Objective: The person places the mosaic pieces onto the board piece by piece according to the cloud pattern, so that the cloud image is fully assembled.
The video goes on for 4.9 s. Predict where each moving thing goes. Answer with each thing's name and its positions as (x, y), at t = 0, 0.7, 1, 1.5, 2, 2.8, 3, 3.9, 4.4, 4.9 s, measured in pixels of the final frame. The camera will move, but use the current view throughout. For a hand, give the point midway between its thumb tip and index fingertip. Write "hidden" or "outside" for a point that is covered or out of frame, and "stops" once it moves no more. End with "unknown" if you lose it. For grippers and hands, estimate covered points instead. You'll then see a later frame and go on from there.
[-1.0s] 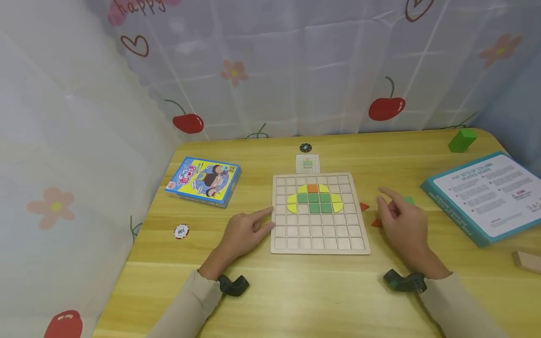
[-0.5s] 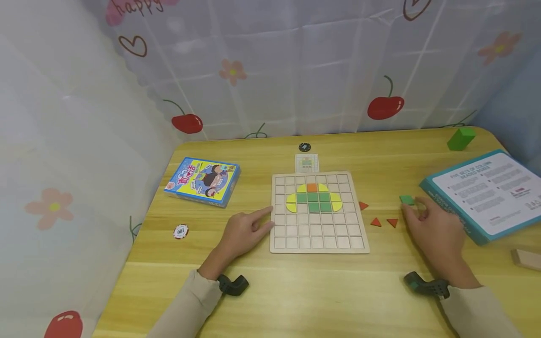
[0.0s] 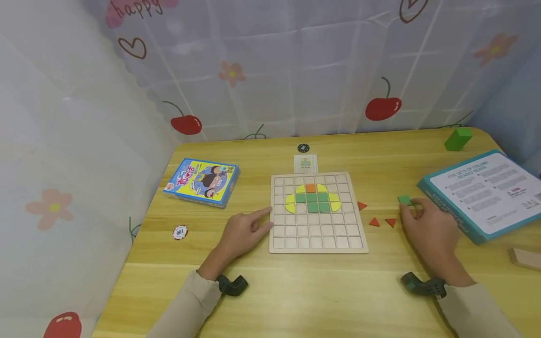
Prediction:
green square tile: (404, 200) (321, 217) (296, 210) (301, 207) stops
red triangle tile: (374, 223) (374, 223) (374, 223) (374, 223) (374, 222) (373, 221) (371, 220) (302, 220) stops
right hand: (411, 203) (326, 222) (302, 211) (305, 206) (335, 205) (376, 222) (374, 221) (303, 220) (313, 214) (387, 211)

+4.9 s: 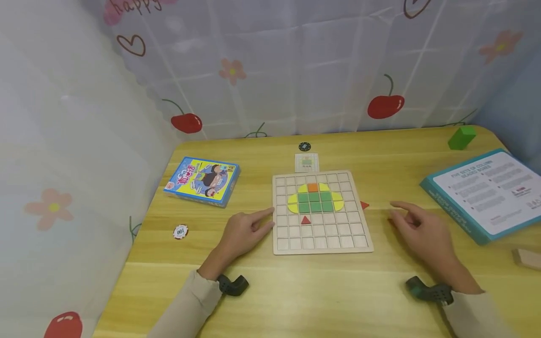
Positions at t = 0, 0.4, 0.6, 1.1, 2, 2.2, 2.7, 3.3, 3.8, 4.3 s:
red triangle tile: (393, 222) (393, 221) (393, 221) (369, 217) (316, 215) stops
right hand: (389, 211) (399, 224) (398, 223) (372, 222) (319, 219) (319, 221) (332, 215) (369, 205) (369, 206) unknown

